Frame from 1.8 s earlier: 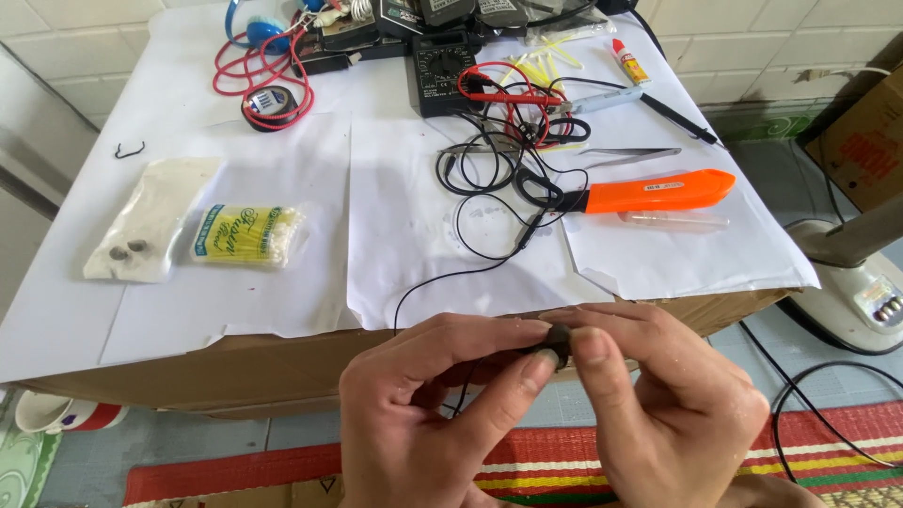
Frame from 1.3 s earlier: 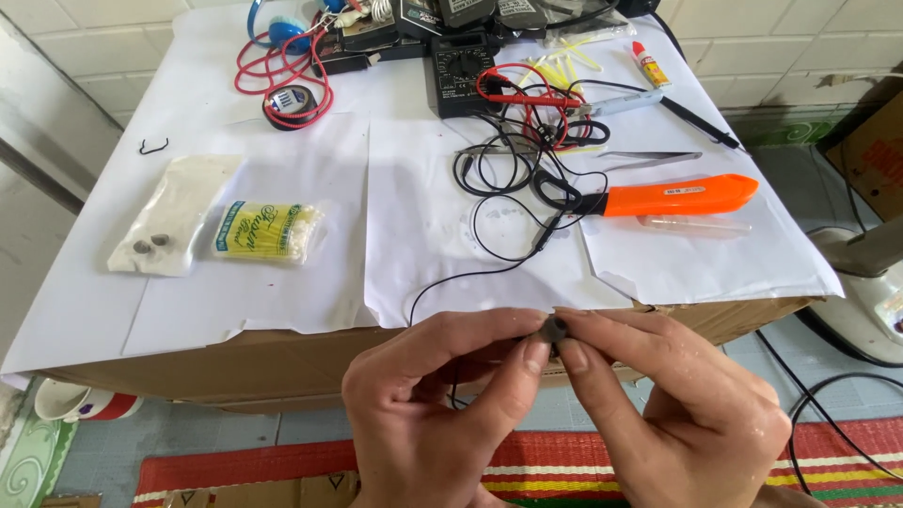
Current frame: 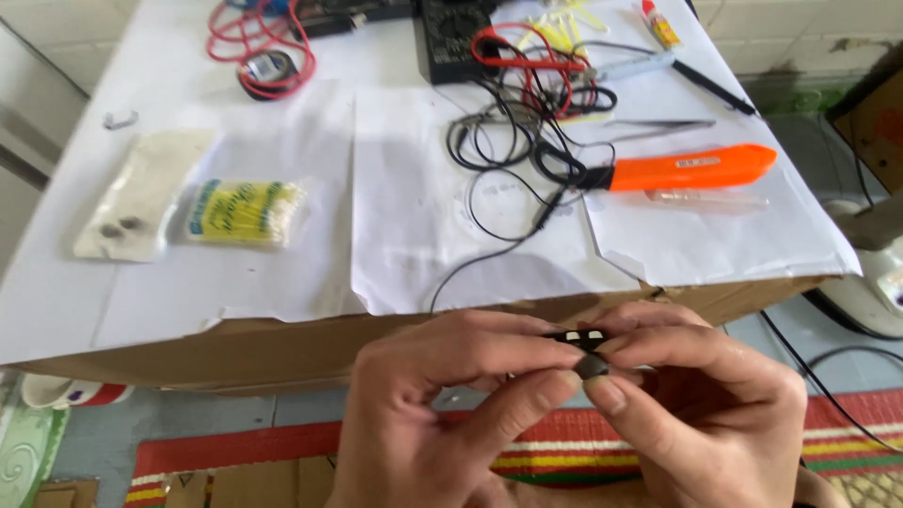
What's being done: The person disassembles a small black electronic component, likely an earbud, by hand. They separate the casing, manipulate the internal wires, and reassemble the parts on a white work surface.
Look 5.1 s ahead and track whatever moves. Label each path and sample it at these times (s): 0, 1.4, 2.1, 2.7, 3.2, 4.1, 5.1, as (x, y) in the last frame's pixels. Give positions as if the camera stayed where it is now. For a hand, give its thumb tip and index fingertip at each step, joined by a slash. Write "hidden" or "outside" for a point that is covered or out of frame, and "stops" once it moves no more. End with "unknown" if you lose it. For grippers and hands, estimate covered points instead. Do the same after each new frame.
black wired earbud: (581, 339) (590, 376) (618, 406) (618, 435) (595, 400) (495, 368) (540, 262)
gray silicone ear tip: (591, 367) (589, 426) (613, 483) (600, 466) (591, 455) hidden hidden
left hand: (571, 406)/(568, 366) (591, 403)/(574, 431) (589, 436)/(572, 468) (587, 457)/(590, 442) (564, 427)/(584, 393) (486, 368)/(515, 364) (544, 287)/(594, 276)
right hand: (598, 401)/(609, 368) (606, 452)/(615, 418) (624, 488)/(636, 470) (644, 495)/(670, 503) (607, 470)/(621, 456) (639, 411)/(632, 388) (536, 469)/(525, 450)

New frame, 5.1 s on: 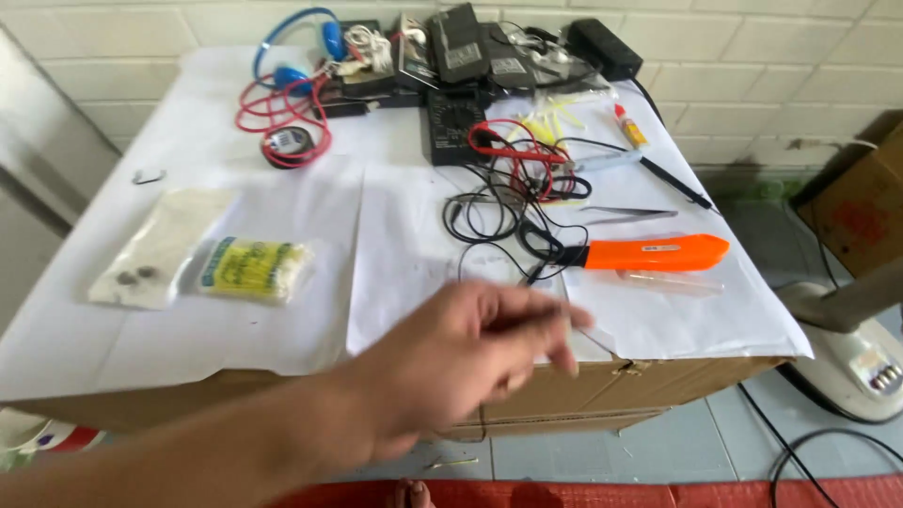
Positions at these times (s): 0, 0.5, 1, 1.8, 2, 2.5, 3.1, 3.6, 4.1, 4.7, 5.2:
black wired earbud: (562, 319) (586, 264) (621, 302) (529, 188) (512, 154) (509, 151) (523, 168) (522, 162) (495, 182) (492, 174) (482, 149)
gray silicone ear tip: hidden hidden hidden (560, 166) (532, 121) (522, 138) (539, 180) (521, 187) (504, 193) (499, 184) (512, 205)
left hand: (564, 336)/(596, 331) (579, 271)/(608, 268) (617, 335)/(646, 283) (517, 190)/(543, 195) (491, 160)/(516, 163) (492, 153)/(506, 149) (512, 156)/(525, 151) (506, 143)/(517, 163) (484, 170)/(500, 176) (481, 168)/(489, 168) (477, 145)/(483, 153)

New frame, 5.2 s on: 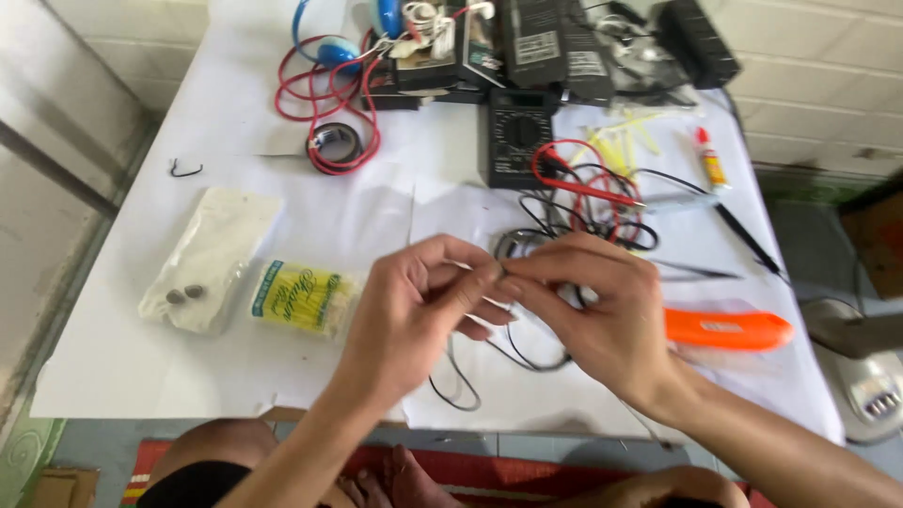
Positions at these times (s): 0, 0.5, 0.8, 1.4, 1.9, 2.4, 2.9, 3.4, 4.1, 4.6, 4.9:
black wired earbud: (499, 272) (537, 346) (541, 361) (555, 393) (558, 377) (572, 368) (568, 380) (573, 394) (577, 409) (578, 416) (582, 422)
gray silicone ear tip: (520, 310) (533, 345) (542, 368) (558, 383) (566, 372) (576, 375) (575, 390) (584, 404) (596, 412) (594, 418) (602, 415)
left hand: (497, 279)/(500, 277) (535, 351)/(536, 352) (535, 369)/(549, 375) (557, 410)/(560, 411) (541, 379)/(558, 366) (550, 392)/(574, 373) (555, 400)/(581, 362) (567, 421)/(585, 382) (572, 442)/(585, 397) (576, 446)/(586, 404) (575, 449)/(587, 407)
right hand: (510, 290)/(511, 272) (551, 347)/(541, 346) (573, 369)/(556, 363) (577, 383)/(565, 379) (573, 392)/(582, 365) (581, 389)/(595, 364) (568, 411)/(591, 388) (592, 423)/(600, 394) (602, 429)/(613, 399) (597, 436)/(612, 407) (605, 435)/(620, 407)

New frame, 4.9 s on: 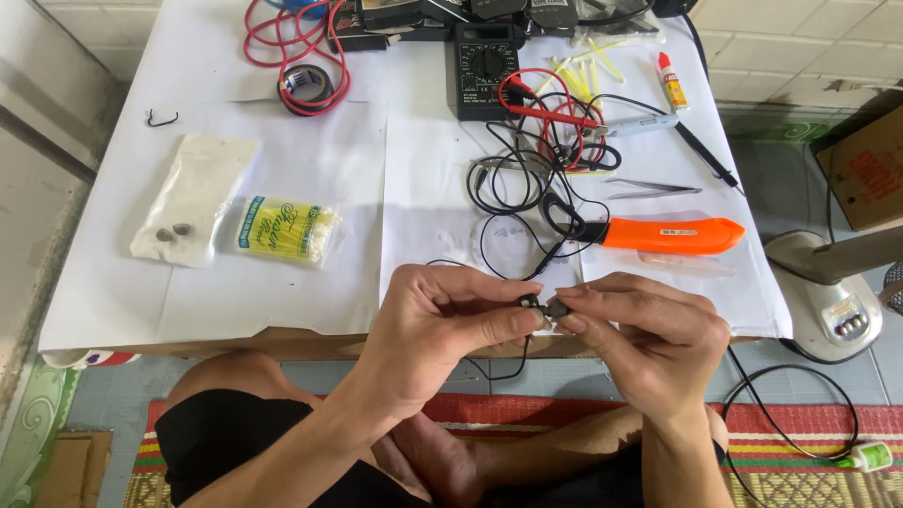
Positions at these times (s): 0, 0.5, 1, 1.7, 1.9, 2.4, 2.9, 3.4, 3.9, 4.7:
black wired earbud: (531, 302) (531, 302) (528, 304) (532, 317) (532, 311) (537, 305) (540, 311) (538, 328) (531, 323) (538, 333)
gray silicone ear tip: (557, 308) (553, 311) (546, 313) (549, 327) (544, 323) (544, 326) (544, 328) (543, 331) (536, 325) (544, 334)
left hand: (524, 325)/(536, 290) (527, 325)/(539, 292) (529, 326)/(538, 294) (532, 343)/(541, 310) (529, 330)/(543, 301) (537, 327)/(560, 288) (530, 316)/(553, 282) (524, 326)/(545, 296) (519, 315)/(539, 287) (525, 330)/(537, 294)
right hand: (561, 327)/(572, 298) (557, 329)/(568, 301) (548, 329)/(558, 306) (542, 346)/(553, 332) (543, 346)/(558, 330) (553, 329)/(556, 312) (540, 321)/(547, 303) (543, 337)/(549, 317) (541, 334)/(541, 304) (558, 356)/(550, 317)

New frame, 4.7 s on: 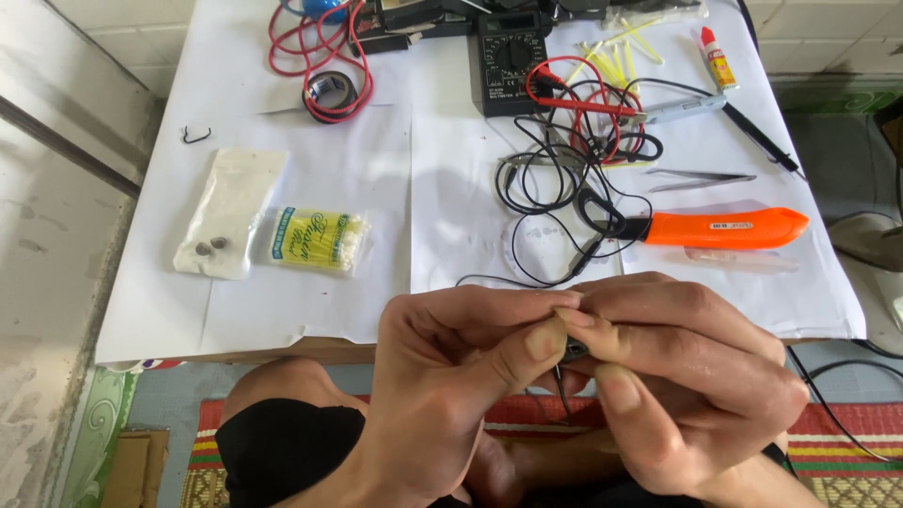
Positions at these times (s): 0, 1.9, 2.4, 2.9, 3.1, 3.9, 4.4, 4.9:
black wired earbud: (569, 347) (587, 393) (617, 414) (590, 346) (593, 346) (557, 323) (567, 321) (588, 369)
gray silicone ear tip: (576, 349) (598, 406) (630, 423) (600, 351) (608, 355) (569, 329) (580, 327) (601, 378)
left hand: (554, 347)/(566, 306) (580, 394)/(630, 307) (609, 419)/(653, 331) (588, 344)/(578, 241) (592, 360)/(586, 252) (562, 341)/(557, 267) (561, 339)/(558, 266) (594, 402)/(577, 283)

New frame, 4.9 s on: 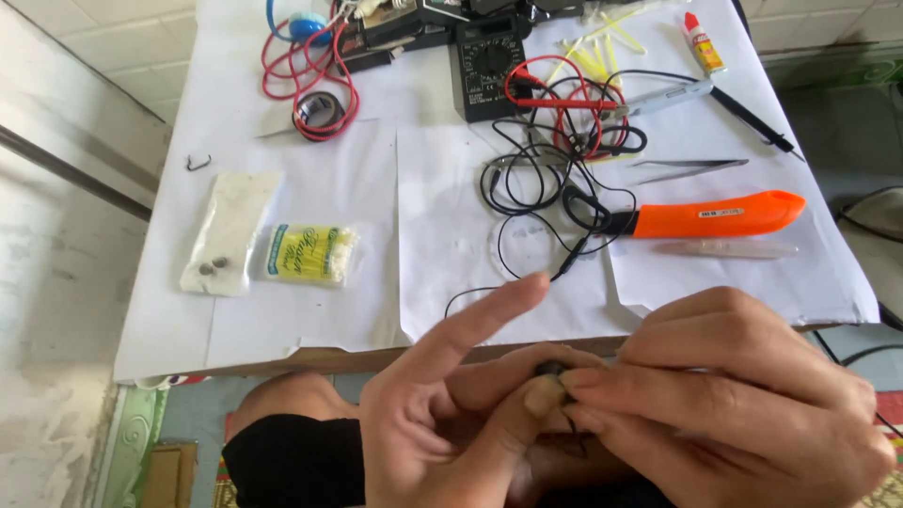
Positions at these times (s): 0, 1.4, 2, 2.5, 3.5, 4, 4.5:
black wired earbud: (550, 373) (545, 350) (515, 322) (505, 315) (540, 368) (526, 392) (531, 394)
gray silicone ear tip: (563, 381) (563, 362) (532, 332) (519, 322) (549, 355) (536, 369) (537, 366)
left hand: (548, 405)/(534, 287) (542, 380)/(543, 254) (509, 352)/(514, 246) (499, 348)/(482, 242) (527, 403)/(504, 353) (518, 402)/(506, 368) (554, 408)/(512, 363)
right hand: (574, 408)/(591, 386) (581, 385)/(574, 338) (549, 354)/(550, 338) (537, 345)/(536, 314) (581, 387)/(596, 319) (560, 400)/(580, 383) (563, 396)/(580, 378)

